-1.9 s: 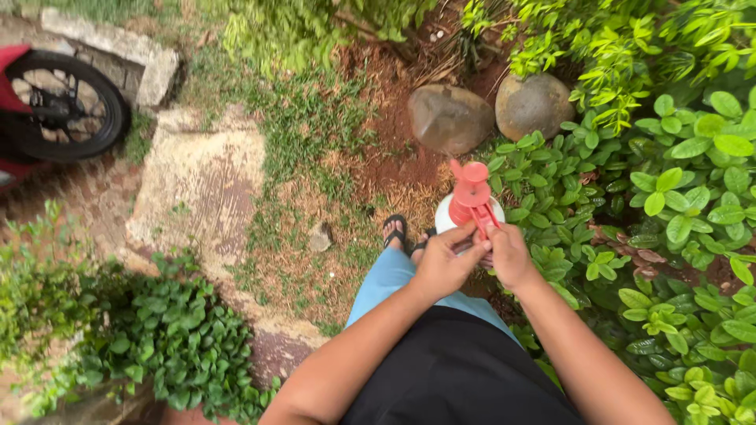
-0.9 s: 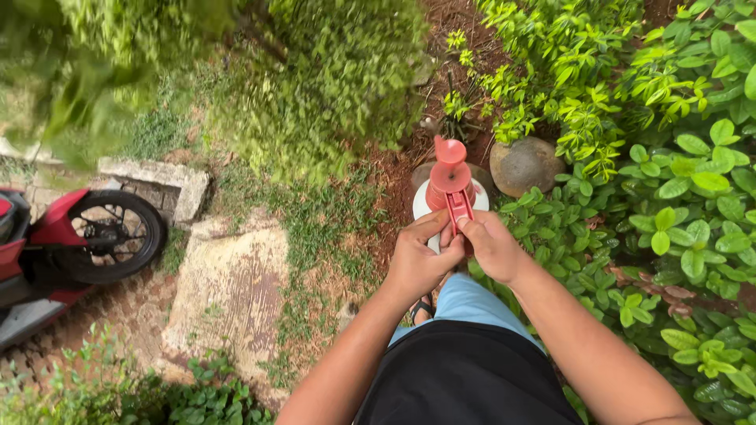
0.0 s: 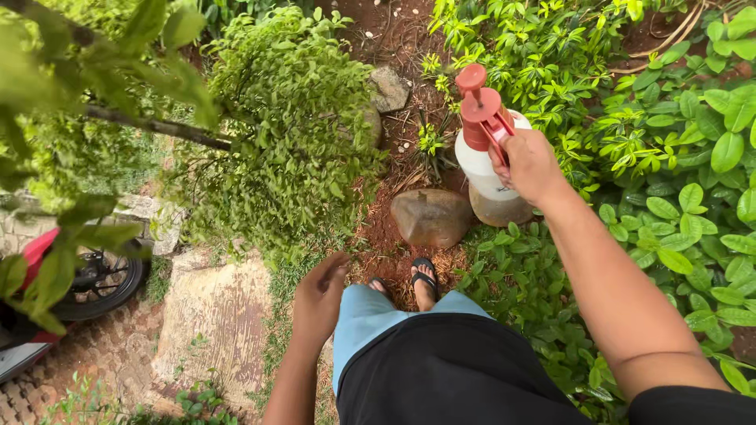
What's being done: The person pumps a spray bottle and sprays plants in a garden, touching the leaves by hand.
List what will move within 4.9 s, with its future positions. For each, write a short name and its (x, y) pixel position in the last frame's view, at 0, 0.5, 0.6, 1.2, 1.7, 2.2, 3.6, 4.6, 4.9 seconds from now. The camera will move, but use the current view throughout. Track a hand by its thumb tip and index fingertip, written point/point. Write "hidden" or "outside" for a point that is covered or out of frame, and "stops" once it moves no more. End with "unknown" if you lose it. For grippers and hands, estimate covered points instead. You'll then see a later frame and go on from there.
white pump spray bottle with red top: (486, 142) (458, 190) (460, 178) (455, 145) (453, 200) (467, 179) (474, 191) (476, 180) (479, 175)
left hand: (342, 270)/(343, 255) (363, 268)/(366, 253) (364, 268)/(365, 252) (357, 266)/(359, 250) (372, 263)/(373, 247) (369, 269)/(372, 254) (392, 215)/(392, 196) stops
right hand: (505, 135)/(502, 165) (490, 173)/(495, 197) (491, 159)/(495, 185) (481, 131)/(494, 162) (498, 182)/(510, 208) (505, 163)/(507, 194) (498, 188)/(511, 209) (497, 176)/(510, 201) (501, 171)/(513, 195)

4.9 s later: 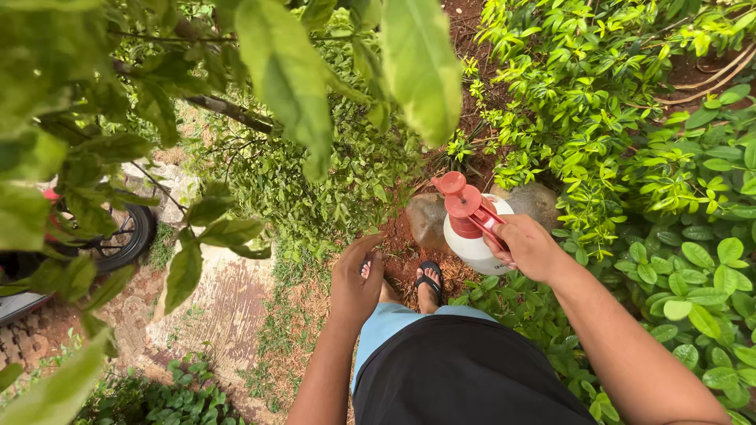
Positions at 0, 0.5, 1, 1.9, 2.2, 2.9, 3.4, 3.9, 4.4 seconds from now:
white pump spray bottle with red top: (472, 226) (480, 203) (472, 209) (473, 191) (469, 207) (460, 231) (453, 240) (439, 245) (419, 234)
left hand: (378, 255)/(383, 237) (377, 259)/(379, 243) (375, 258)/(376, 243) (376, 260)/(379, 244) (379, 261)/(382, 243) (379, 265)/(381, 249) (380, 263)/(382, 247) (377, 259)/(371, 236) (368, 262)/(361, 242)
right hand: (495, 226)/(503, 253) (510, 200)/(514, 227) (501, 205)/(506, 232) (509, 191)/(505, 217) (499, 210)/(501, 238) (489, 232)/(493, 259) (476, 249)/(480, 269) (459, 258)/(469, 276) (440, 243)/(449, 264)

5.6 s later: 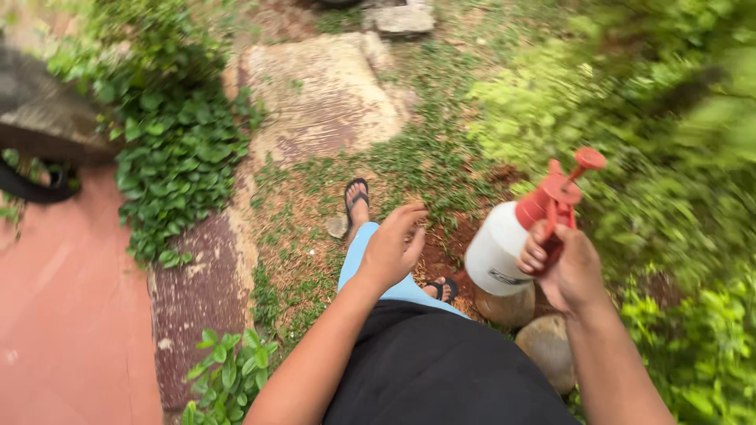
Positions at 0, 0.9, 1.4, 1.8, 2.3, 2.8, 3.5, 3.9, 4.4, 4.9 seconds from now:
white pump spray bottle with red top: (520, 234) (506, 211) (502, 183) (521, 189) (555, 146) (522, 196) (519, 205) (429, 257) (409, 287) (376, 286)
left hand: (423, 232)/(425, 214) (324, 73)/(332, 63) (377, 61)/(391, 49) (416, 52)/(432, 41) (481, 37)/(499, 28) (497, 36)/(511, 34) (521, 58)/(541, 56) (506, 119)/(524, 125) (491, 176)/(500, 183) (489, 202)/(491, 213)
right hand: (559, 223)/(543, 243) (543, 228)/(521, 236) (519, 208)/(501, 206) (523, 215)/(509, 210) (533, 169)/(511, 170) (520, 215)/(513, 206) (506, 219)/(511, 205) (419, 272)/(426, 266) (387, 273)/(396, 272) (369, 263)/(380, 266)

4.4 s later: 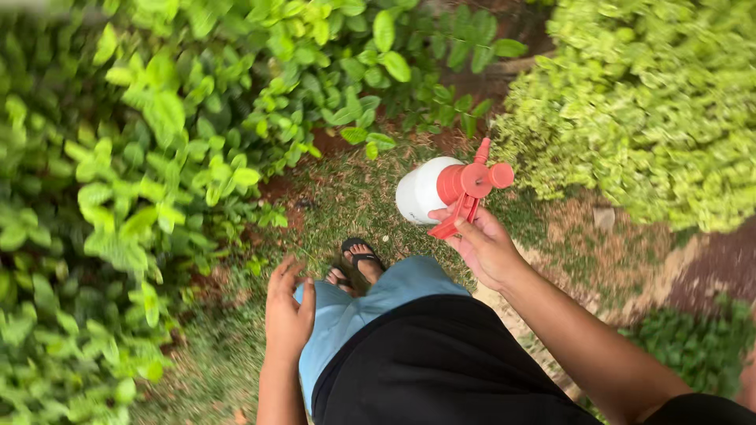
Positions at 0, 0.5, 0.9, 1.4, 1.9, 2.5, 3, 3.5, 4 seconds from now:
white pump spray bottle with red top: (443, 188) (482, 204) (505, 217) (609, 204) (616, 209) (609, 207) (606, 216) (608, 198) (601, 125)
left hand: (309, 280)/(303, 264) (320, 251)/(323, 235) (342, 248)/(346, 231) (357, 234)/(361, 221) (381, 220)/(382, 205) (420, 172)/(429, 167) (429, 179)/(436, 174) (422, 183)/(427, 179) (411, 176)/(418, 164)
right hand: (460, 217)/(449, 212) (476, 239)/(466, 225) (508, 250)/(492, 243) (667, 230)/(646, 223) (668, 210)/(650, 211) (643, 222)/(630, 223) (645, 235)/(631, 229) (650, 206)/(637, 205) (689, 111)/(657, 114)

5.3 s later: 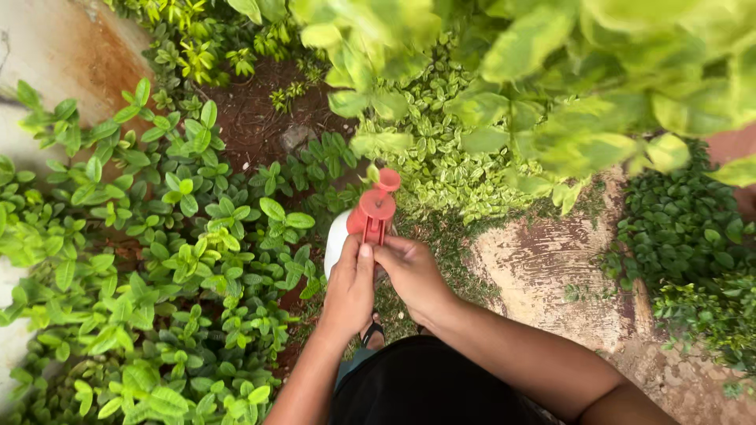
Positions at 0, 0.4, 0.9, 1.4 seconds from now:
white pump spray bottle with red top: (361, 230) (360, 222) (369, 214) (392, 205)
left hand: (367, 243)/(373, 240) (356, 245)/(374, 241) (336, 209)/(363, 220) (350, 176)/(359, 206)
right hand: (372, 249)/(358, 246) (360, 254)/(349, 241) (394, 268)/(385, 238) (515, 260)/(502, 249)

